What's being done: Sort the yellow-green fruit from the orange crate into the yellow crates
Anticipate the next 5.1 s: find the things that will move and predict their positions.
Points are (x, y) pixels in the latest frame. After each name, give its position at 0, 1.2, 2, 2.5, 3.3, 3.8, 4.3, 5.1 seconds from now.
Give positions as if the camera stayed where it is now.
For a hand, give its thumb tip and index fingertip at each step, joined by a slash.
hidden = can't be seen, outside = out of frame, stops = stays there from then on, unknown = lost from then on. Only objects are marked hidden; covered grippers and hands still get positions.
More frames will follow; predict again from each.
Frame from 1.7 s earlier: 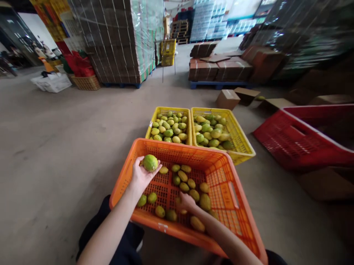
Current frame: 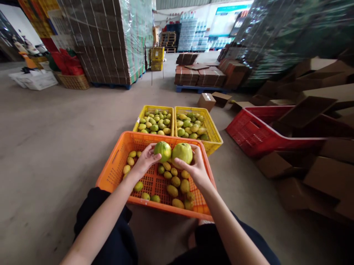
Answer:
round green fruit: (163, 152) (157, 163) (157, 164) (157, 164) (157, 164) (157, 164) (157, 163) (155, 160)
large yellow-green fruit: (183, 154) (172, 164) (172, 166) (172, 166) (172, 166) (172, 166) (172, 166) (169, 164)
left hand: (163, 155)/(159, 146) (157, 151)/(163, 157) (155, 152)/(164, 158) (155, 152)/(164, 159) (156, 152)/(164, 159) (156, 152)/(164, 158) (156, 152)/(163, 159) (151, 149)/(157, 153)
right hand: (175, 158)/(185, 148) (180, 152)/(170, 157) (180, 155)/(170, 159) (180, 155)/(170, 159) (181, 155)/(170, 160) (181, 155)/(171, 159) (180, 155)/(171, 159) (176, 152)/(170, 156)

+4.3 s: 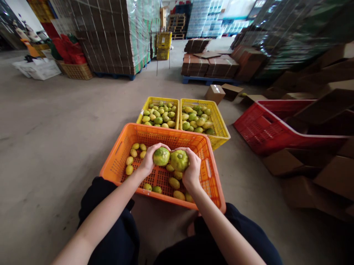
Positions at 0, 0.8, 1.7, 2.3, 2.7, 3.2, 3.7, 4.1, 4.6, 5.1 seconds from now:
left hand: (160, 144)/(168, 152) (155, 142)/(161, 145) (162, 142)/(168, 153) (158, 141)/(167, 153) (160, 141)/(167, 153) (160, 141)/(164, 151) stops
right hand: (186, 149)/(176, 152) (182, 146)/(175, 149) (183, 143)/(180, 144) (176, 147)/(178, 146) stops

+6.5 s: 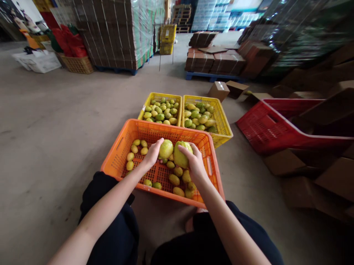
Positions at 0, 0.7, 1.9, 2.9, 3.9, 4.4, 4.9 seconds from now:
round green fruit: (166, 149) (170, 142) hidden hidden hidden hidden hidden
large yellow-green fruit: (183, 155) (194, 143) (257, 149) (188, 157) hidden hidden hidden
left hand: (162, 137)/(168, 148) (177, 152)/(170, 134) unknown
right hand: (178, 145)/(181, 145) (183, 146)/(193, 135) (281, 137)/(256, 135) (194, 142)/(193, 145) (215, 157)/(210, 152) (237, 153)/(234, 152) (233, 154)/(232, 154)

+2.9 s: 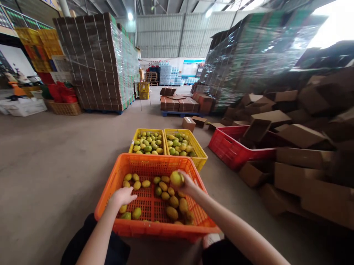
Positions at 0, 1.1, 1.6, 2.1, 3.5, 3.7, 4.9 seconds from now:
large oval yellow fruit: hidden hidden hidden hidden (208, 186) (217, 187) (199, 181)
right hand: (178, 166)/(179, 168) (195, 175)/(191, 171) (207, 170)/(206, 169) (205, 171)/(204, 170) (213, 178)/(209, 177) (222, 180)/(217, 178) (204, 170)/(201, 173)

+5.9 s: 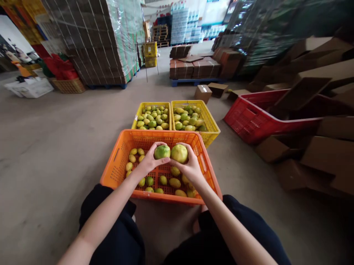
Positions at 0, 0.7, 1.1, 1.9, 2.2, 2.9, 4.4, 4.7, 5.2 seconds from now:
large oval yellow fruit: (179, 154) (187, 151) (181, 150) (165, 158) (166, 158) (163, 158) (178, 155) (174, 157) (173, 157)
small green and pale yellow fruit: (162, 152) (168, 146) (164, 146) (150, 151) stops
left hand: (171, 159)/(166, 146) (174, 156)/(168, 136) (167, 154)/(164, 138) (149, 140)/(155, 144) (150, 141)/(155, 145) (150, 142)/(152, 146) (149, 146)/(154, 143) (148, 144)/(153, 143) (151, 146)/(154, 145)
right hand: (169, 160)/(177, 146) (175, 159)/(185, 142) (169, 157)/(177, 142) (155, 165)/(159, 149) (154, 166)/(160, 150) (152, 166)/(158, 153) (179, 145)/(174, 146) (175, 149)/(171, 148) (174, 149)/(171, 149)

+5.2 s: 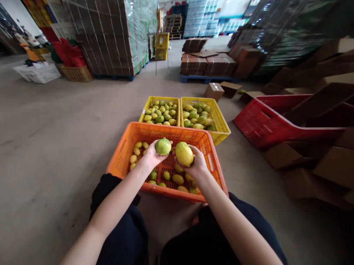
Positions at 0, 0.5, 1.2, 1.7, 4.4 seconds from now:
large oval yellow fruit: (184, 154) (188, 150) (190, 155) (189, 148) hidden
right hand: (187, 146)/(183, 145) (193, 136)/(182, 138) (194, 141)/(182, 142) (194, 141)/(185, 138) (182, 187)/(180, 177)

